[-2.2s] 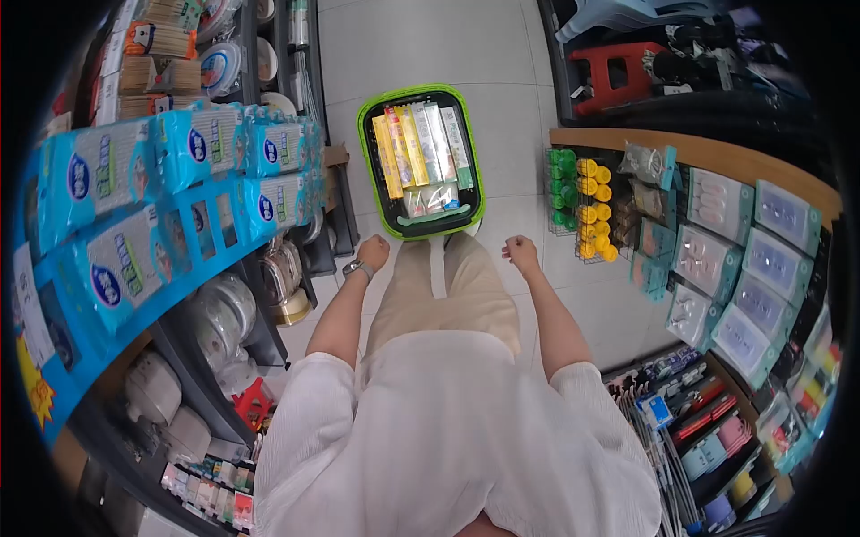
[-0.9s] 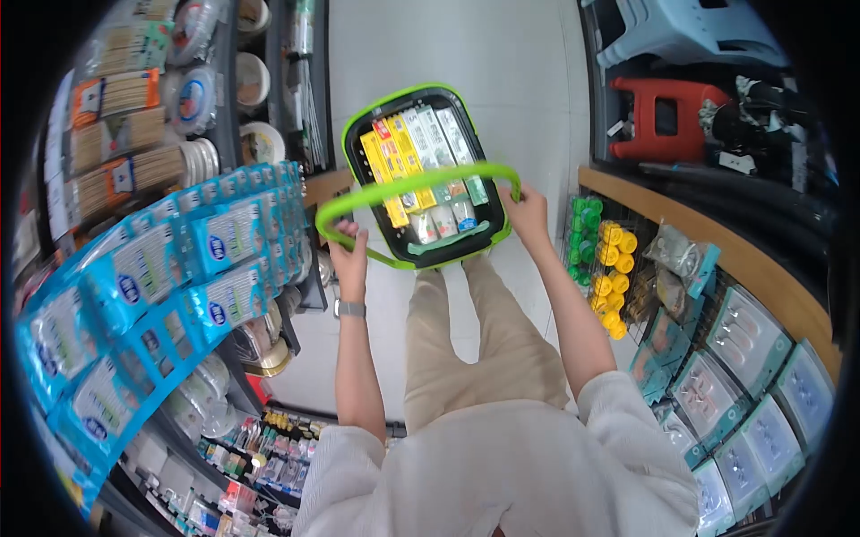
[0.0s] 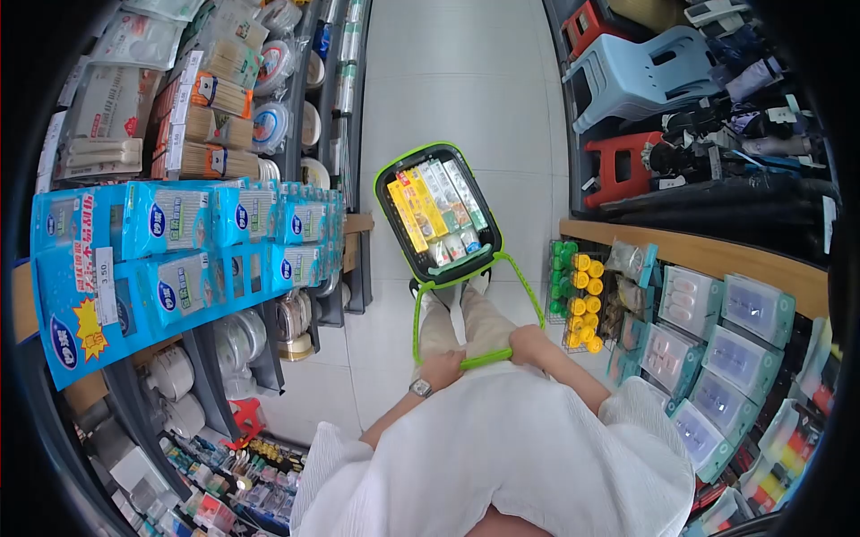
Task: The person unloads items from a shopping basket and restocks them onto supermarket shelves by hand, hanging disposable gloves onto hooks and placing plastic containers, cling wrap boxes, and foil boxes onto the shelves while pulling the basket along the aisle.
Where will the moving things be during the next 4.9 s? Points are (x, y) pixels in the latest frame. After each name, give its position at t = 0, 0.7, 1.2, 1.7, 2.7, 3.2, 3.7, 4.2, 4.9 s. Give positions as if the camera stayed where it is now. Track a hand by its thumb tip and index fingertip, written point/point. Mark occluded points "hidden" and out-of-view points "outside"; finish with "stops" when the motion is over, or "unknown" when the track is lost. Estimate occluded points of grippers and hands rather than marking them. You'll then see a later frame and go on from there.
green and black shopping basket: (437, 217) (427, 209) (410, 169) (416, 140) (361, 31) outside outside outside (375, 9)
left hand: (463, 367)/(462, 355) (453, 384)/(456, 377) (391, 321)/(389, 317) (388, 261)/(385, 254) (335, 130)/(338, 130) (336, 69)/(338, 68) (388, 14)/(386, 14) (460, 13)/(458, 17) (419, 86)/(420, 88)
right hand: (515, 354)/(520, 349) (502, 373)/(505, 371) (448, 319)/(451, 315) (454, 258)/(462, 249) (398, 135)/(409, 132) (395, 47)/(408, 50) outside (499, 12)/(502, 11) (478, 75)/(481, 74)

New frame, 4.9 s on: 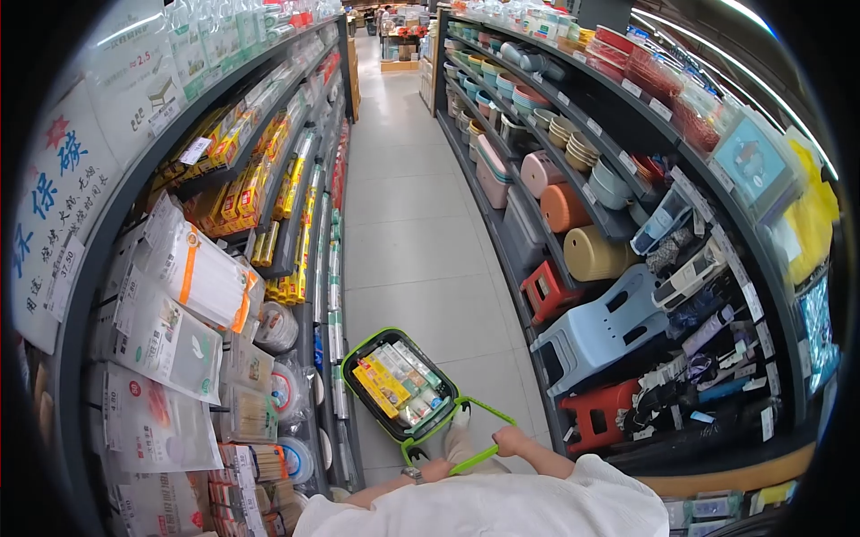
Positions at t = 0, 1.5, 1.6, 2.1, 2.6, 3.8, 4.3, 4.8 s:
green and black shopping basket: (399, 385) (411, 395) (417, 394) (432, 387) (441, 385) (425, 334) (417, 334) (413, 334)
left hand: (460, 475)/(456, 470) (438, 474)/(431, 474) (439, 472)/(432, 472) (456, 478)/(450, 479) (473, 468)/(469, 465) (447, 413)/(444, 413) (445, 413)/(444, 414) (422, 394)/(422, 392)
right hand: (499, 448)/(500, 443) (481, 452)/(485, 447) (484, 448)/(487, 443) (504, 452)/(503, 447) (517, 444)/(517, 439) (497, 411)/(503, 407) (511, 398)/(511, 397) (485, 387)/(486, 385)

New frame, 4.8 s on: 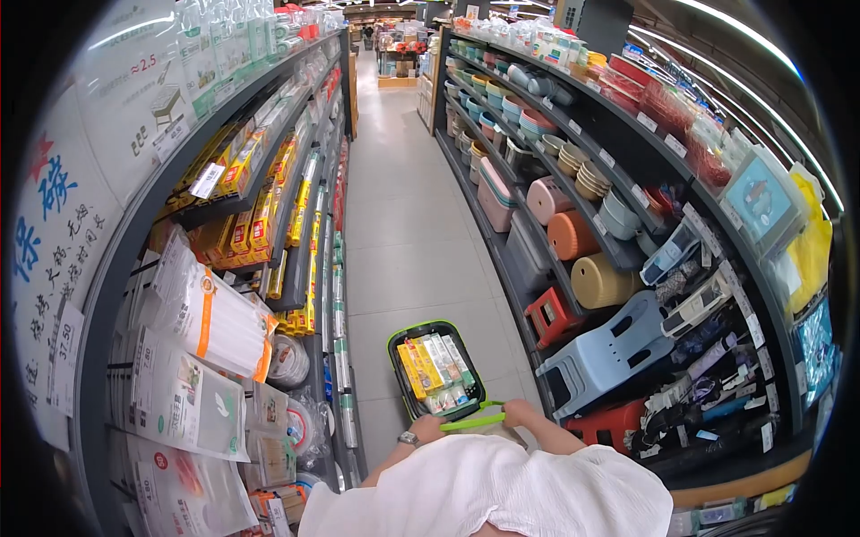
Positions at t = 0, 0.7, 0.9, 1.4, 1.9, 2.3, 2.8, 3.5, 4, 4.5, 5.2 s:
green and black shopping basket: (435, 372) (422, 334) (427, 330) (445, 311) (455, 289) (449, 271) (420, 250) (376, 215) (385, 206) (390, 200) (385, 187)
left hand: (448, 431)/(447, 429) (430, 433)/(422, 431) (450, 431)/(443, 427) (465, 416)/(460, 418) (472, 383)/(469, 386) (452, 350)/(450, 349) (400, 319)/(399, 321) (368, 271)/(369, 272) (362, 266)/(363, 266) (359, 253)/(359, 256) (371, 245)/(370, 245)
right hand: (507, 421)/(507, 418) (480, 423)/(482, 416) (496, 416)/(499, 408) (519, 394)/(519, 389) (527, 358)/(528, 356) (504, 336)/(503, 336) (458, 318)/(459, 318) (416, 268)/(420, 267) (408, 258)/(411, 260) (406, 239)/(408, 243) (414, 239)/(416, 240)

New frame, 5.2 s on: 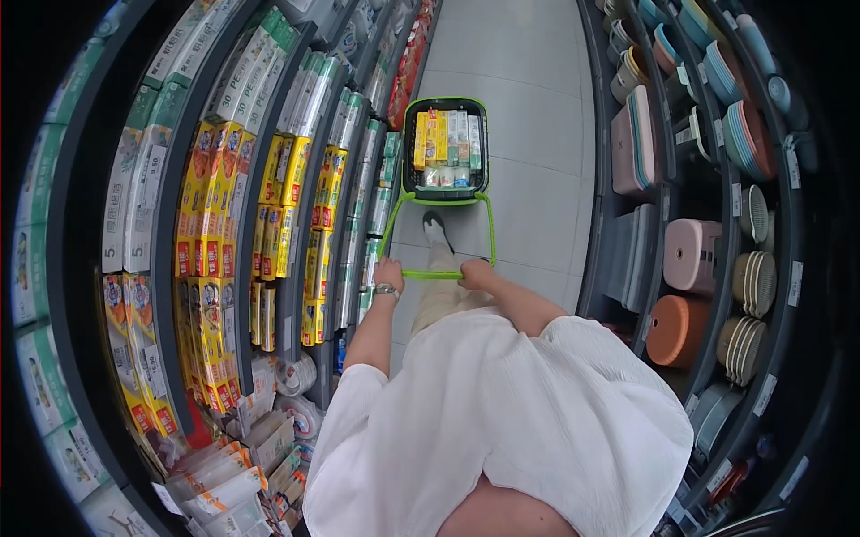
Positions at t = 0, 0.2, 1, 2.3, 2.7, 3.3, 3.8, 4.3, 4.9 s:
green and black shopping basket: (446, 150) (441, 136) (411, 161) (400, 160) (405, 148) (393, 177) (393, 187) (393, 188) (398, 178)
left hand: (394, 274)/(395, 269) (404, 261)/(405, 254) (386, 279)/(384, 271) (367, 276)/(364, 268) (380, 267)/(379, 259) (355, 277)/(351, 271) (359, 277)/(356, 269) (372, 279)/(369, 270) (373, 285)/(371, 279)
right hand: (460, 286)/(466, 277) (465, 265)/(471, 259) (441, 283)/(452, 279) (428, 287)/(437, 281) (439, 273)/(448, 267) (412, 292)/(424, 288) (428, 286)/(436, 282) (439, 278)/(447, 277) (443, 290)/(449, 286)

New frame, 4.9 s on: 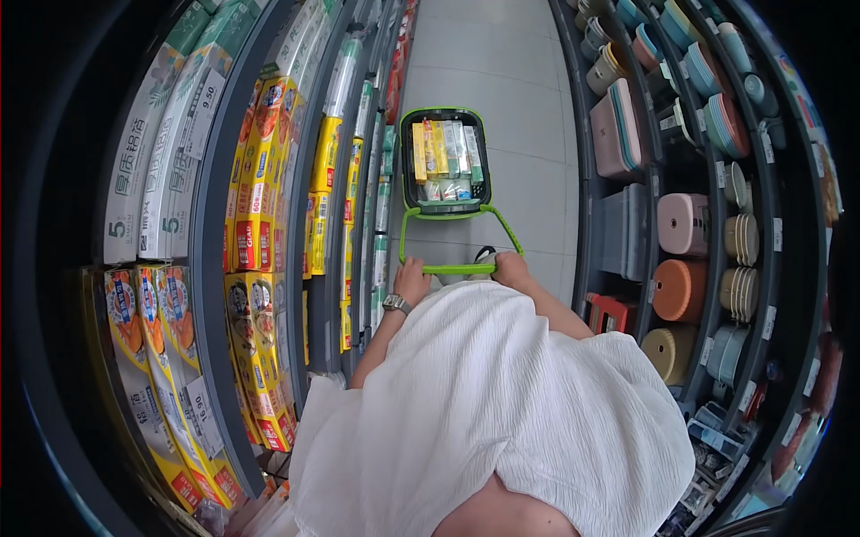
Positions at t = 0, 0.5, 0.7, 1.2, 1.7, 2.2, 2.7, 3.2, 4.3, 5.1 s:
green and black shopping basket: (445, 161) (449, 152) (454, 143) (472, 105) (471, 90) (478, 96) (483, 90) (473, 77) (430, 86) (441, 102)
left hand: (426, 273)/(422, 267) (419, 265)/(413, 250) (419, 262)/(420, 252) (456, 221)/(458, 215) (472, 204)/(469, 199) (464, 188)/(460, 185) (463, 173)/(452, 165) (477, 163)/(470, 159) (404, 129)/(396, 122) (433, 175)/(425, 175)
right hand: (496, 270)/(499, 267) (497, 270)/(501, 264) (500, 261)/(503, 257) (539, 209)/(539, 205) (541, 188)/(542, 185) (534, 180)/(535, 178) (529, 157)/(530, 153) (544, 141)/(544, 137) (485, 125)/(488, 121) (493, 183)/(495, 177)

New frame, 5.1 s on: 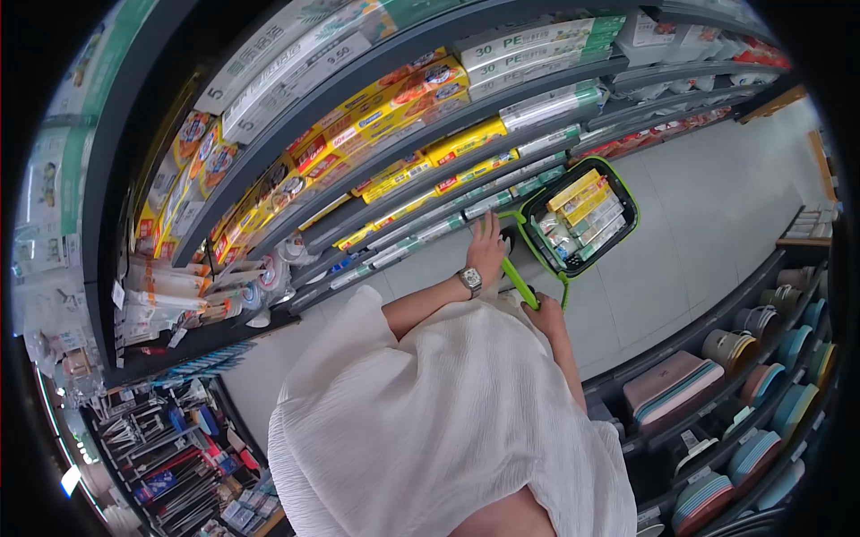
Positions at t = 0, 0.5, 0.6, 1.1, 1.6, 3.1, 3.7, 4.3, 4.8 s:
green and black shopping basket: (578, 216) (549, 230) (534, 234) (487, 255) (475, 298) (464, 305) (422, 297) (413, 281) (448, 293)
left hand: (497, 250)/(495, 242) (473, 297)/(472, 293) (463, 297)/(462, 294) (413, 304)/(415, 302) (393, 322)/(395, 318) (372, 331)/(375, 323) (349, 330)/(356, 327) (348, 297)/(348, 293) (357, 321)/(359, 316)
right hand: (524, 305)/(534, 303) (508, 334)/(518, 337) (497, 335)/(507, 339) (432, 347)/(445, 350) (415, 365)/(425, 365) (397, 380)/(405, 379) (387, 379)/(394, 378) (373, 351)/(380, 349) (386, 369)/(393, 368)

